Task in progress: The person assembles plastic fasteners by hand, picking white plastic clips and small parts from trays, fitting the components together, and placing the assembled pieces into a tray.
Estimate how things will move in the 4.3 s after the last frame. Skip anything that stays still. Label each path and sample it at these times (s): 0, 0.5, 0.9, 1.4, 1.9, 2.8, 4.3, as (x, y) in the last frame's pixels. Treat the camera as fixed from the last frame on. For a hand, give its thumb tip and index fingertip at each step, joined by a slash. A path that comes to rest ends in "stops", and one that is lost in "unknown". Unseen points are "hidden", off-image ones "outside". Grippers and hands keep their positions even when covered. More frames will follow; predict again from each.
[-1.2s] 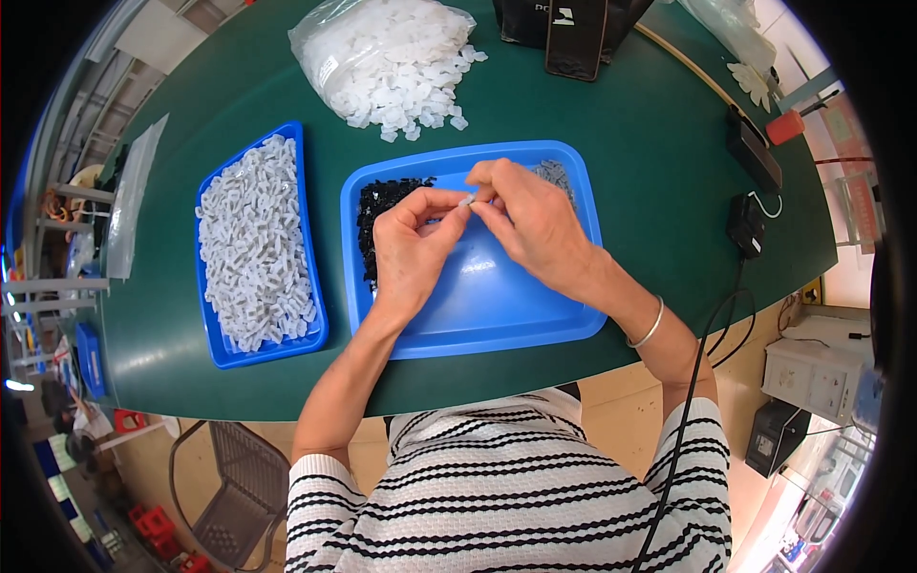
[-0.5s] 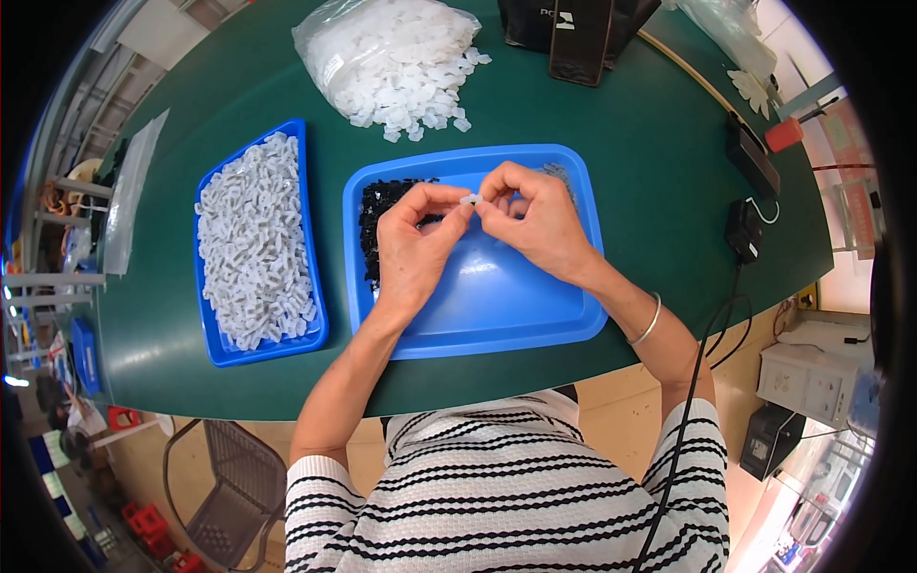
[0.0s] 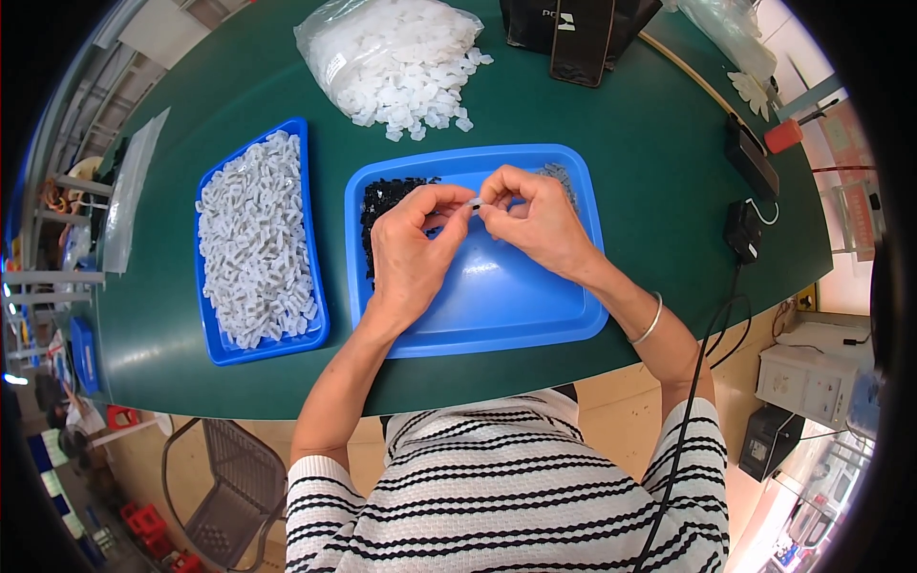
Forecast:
white plastic clip: (474, 205) (474, 208) (460, 204) (457, 196) (463, 198) (471, 206) (481, 213)
small black plastic insert: (476, 206) (466, 205) (459, 204) (455, 196) (465, 198) (471, 208) hidden
small metal pin: hidden hidden hidden hidden (500, 202) (493, 204) (484, 213)
right hand: (485, 214)/(487, 211) (486, 216)/(486, 211) (526, 177)/(526, 177) (538, 183)/(537, 180) (512, 193)/(519, 193) (504, 198)/(498, 190) (488, 211)/(492, 213)

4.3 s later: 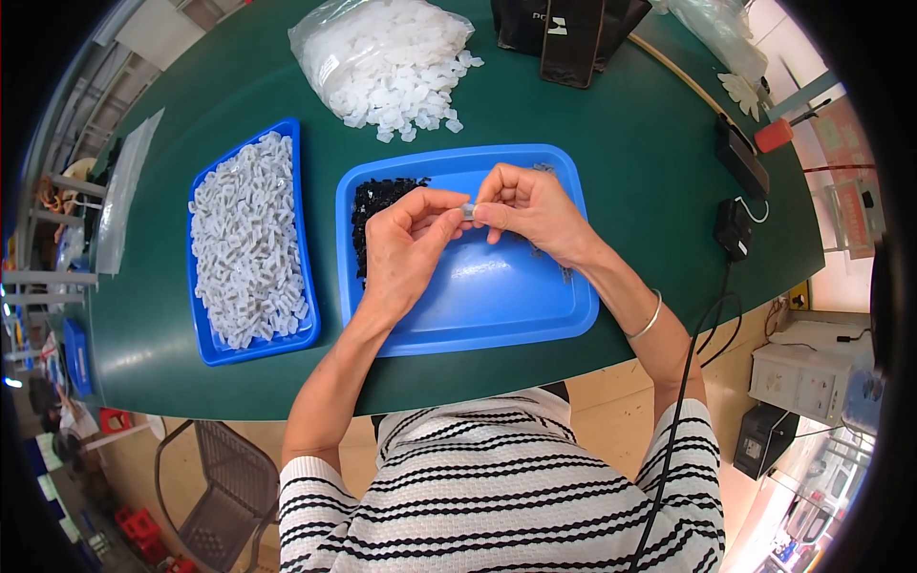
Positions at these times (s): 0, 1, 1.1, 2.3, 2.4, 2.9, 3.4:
left hand: (459, 212)/(465, 204) (399, 162)/(405, 155) (395, 153)/(401, 146) (399, 133)/(400, 130) (403, 143)/(405, 135) (402, 138)/(404, 131) (413, 143)/(422, 123)
right hand: (475, 210)/(479, 212) (502, 203)/(505, 199) (494, 201)/(497, 197) (465, 186)/(470, 184) (484, 188)/(488, 186) stops

